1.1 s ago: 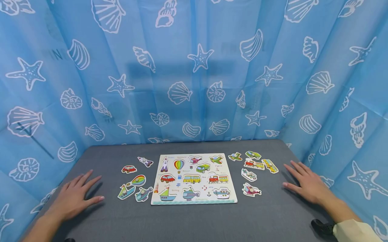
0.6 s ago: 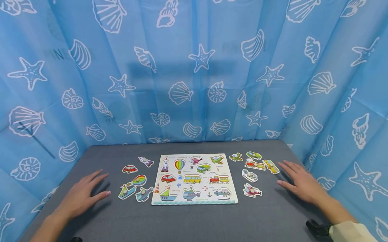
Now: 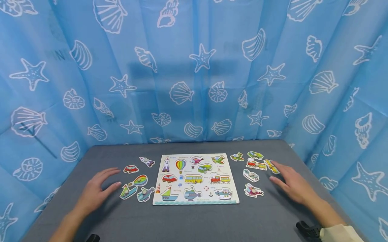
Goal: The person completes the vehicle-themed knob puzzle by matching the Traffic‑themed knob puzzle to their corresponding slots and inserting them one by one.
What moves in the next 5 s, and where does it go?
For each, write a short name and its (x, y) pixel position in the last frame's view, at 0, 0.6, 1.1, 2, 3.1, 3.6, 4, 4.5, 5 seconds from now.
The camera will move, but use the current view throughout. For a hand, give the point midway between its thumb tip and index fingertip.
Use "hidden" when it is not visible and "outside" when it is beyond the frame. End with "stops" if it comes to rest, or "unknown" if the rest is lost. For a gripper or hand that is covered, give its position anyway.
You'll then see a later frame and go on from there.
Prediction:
white ship puzzle piece: (251, 175) (251, 175) (251, 175) (250, 175) (248, 176) (240, 177) (232, 182) (225, 188) (221, 194)
left hand: (124, 177) (139, 173) (155, 167) (165, 170) (164, 174) stops
right hand: (274, 170) (265, 172) (259, 175) (254, 177) (253, 177) (246, 177) (236, 182) (229, 189) (227, 193)

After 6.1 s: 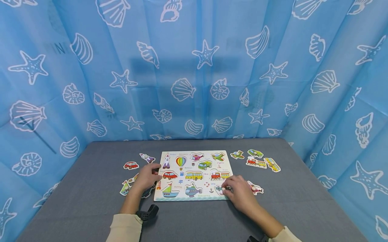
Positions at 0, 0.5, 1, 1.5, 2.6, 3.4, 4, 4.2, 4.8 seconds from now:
pink helicopter puzzle piece: (255, 188) (255, 188) (255, 188) (255, 188) (250, 181) (240, 163) (227, 154) (221, 152) (208, 151)
right hand: (227, 191) (226, 190) (232, 183) (244, 185) (255, 182) (244, 164) (231, 155) (225, 154) (213, 153)

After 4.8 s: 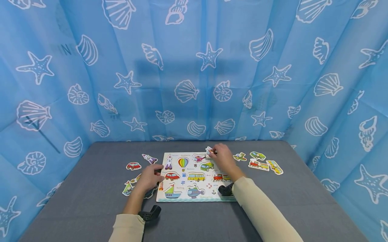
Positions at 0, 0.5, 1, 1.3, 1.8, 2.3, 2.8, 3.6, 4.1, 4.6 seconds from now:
pink helicopter puzzle piece: (210, 152) (201, 153) (197, 156) stops
right hand: (215, 154) (207, 155) (202, 157) (202, 158) (201, 159) (200, 160) (206, 162) (227, 159) (236, 156) (242, 155)

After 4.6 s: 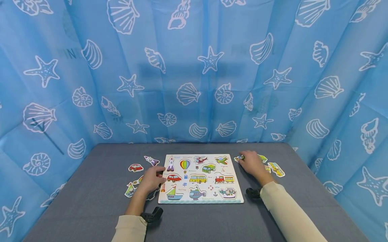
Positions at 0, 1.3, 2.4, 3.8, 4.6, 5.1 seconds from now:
green airplane puzzle piece: (240, 159) (234, 157) (222, 160) stops
right hand: (243, 157) (239, 156) (227, 159) (224, 159) (245, 155) (258, 155)

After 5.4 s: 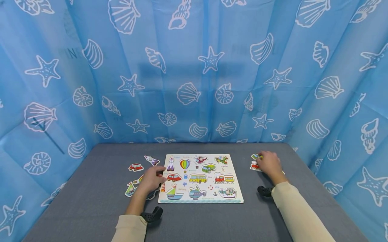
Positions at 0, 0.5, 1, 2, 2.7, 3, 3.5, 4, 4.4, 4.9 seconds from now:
green truck puzzle piece: (258, 157) (258, 157) (257, 157) (241, 157) (227, 162) (222, 163) (214, 166) (209, 168) stops
right hand: (262, 157) (263, 158) (263, 159) (245, 157) (232, 162) (227, 164) (218, 166) (211, 168) stops

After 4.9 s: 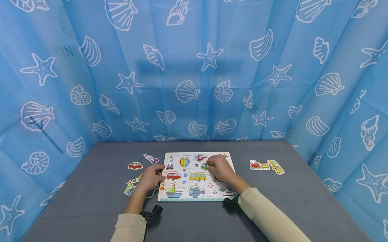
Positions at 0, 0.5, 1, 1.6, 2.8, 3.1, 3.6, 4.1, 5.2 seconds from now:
red train puzzle piece: (259, 165) (259, 165) (259, 165) (259, 165) (259, 165) (258, 165) (256, 165) (249, 166) (231, 174)
right hand: (210, 166) (210, 166) (211, 165) (226, 164) (259, 165) (262, 166) (262, 166) (253, 167) (234, 174)

